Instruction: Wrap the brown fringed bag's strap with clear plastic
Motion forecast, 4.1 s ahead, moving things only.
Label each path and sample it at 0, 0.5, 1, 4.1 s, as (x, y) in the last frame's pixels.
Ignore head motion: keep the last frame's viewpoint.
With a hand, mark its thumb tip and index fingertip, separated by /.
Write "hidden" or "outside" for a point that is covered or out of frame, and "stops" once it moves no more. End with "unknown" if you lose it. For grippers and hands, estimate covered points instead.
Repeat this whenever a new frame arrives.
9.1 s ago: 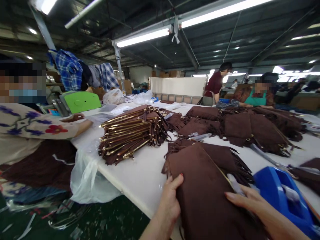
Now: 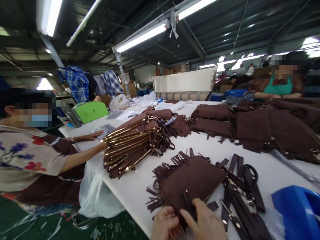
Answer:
left hand: (179, 218)/(176, 212) (175, 204)/(171, 199) (168, 209)/(166, 211) unknown

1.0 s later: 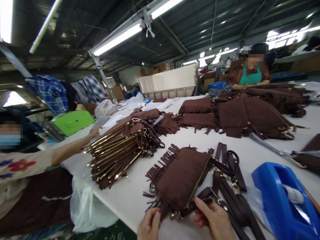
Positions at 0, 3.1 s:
right hand: (194, 198)/(196, 207) (259, 157)/(261, 162)

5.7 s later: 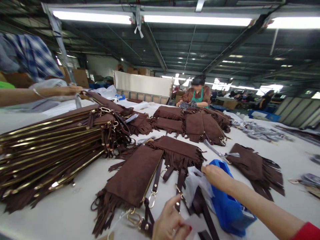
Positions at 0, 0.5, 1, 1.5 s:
clear plastic strip: (196, 227) (199, 208) (199, 216) (203, 204)
left hand: (187, 226)/(187, 232) (208, 217)/(215, 220) outside (220, 231)/(224, 233)
right hand: (206, 172)/(204, 177) (263, 204)/(266, 197) (235, 212)/(245, 209) (237, 202)/(246, 204)

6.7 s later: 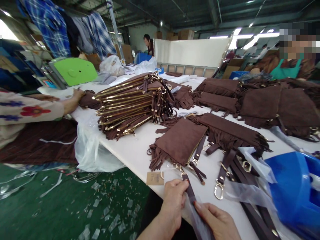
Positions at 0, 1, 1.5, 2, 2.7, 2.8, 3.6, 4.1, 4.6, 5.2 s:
clear plastic strip: (196, 215) (176, 204) (174, 205) (171, 208) (161, 210) (159, 210) (170, 192) (170, 200) (169, 202) (164, 200)
left hand: (191, 179)/(186, 190) (179, 189)/(177, 197) (180, 176)/(178, 181) (182, 183)/(180, 176) (176, 181)/(176, 177) (176, 182)/(175, 179) (177, 178)/(176, 191) (180, 184)/(177, 186) (178, 181)/(173, 186) (179, 176)/(176, 176)

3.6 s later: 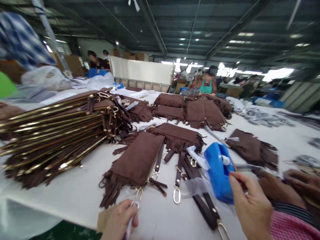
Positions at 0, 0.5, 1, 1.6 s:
clear plastic strip: (130, 223) (129, 234) (127, 237) (122, 238)
left hand: (138, 200)/(136, 218) (139, 207)/(138, 210) (136, 205)/(134, 213) (138, 198)/(136, 198)
right hand: (229, 180)/(227, 176) (139, 192)/(142, 204) (139, 189)/(141, 196) (132, 191)/(138, 193)

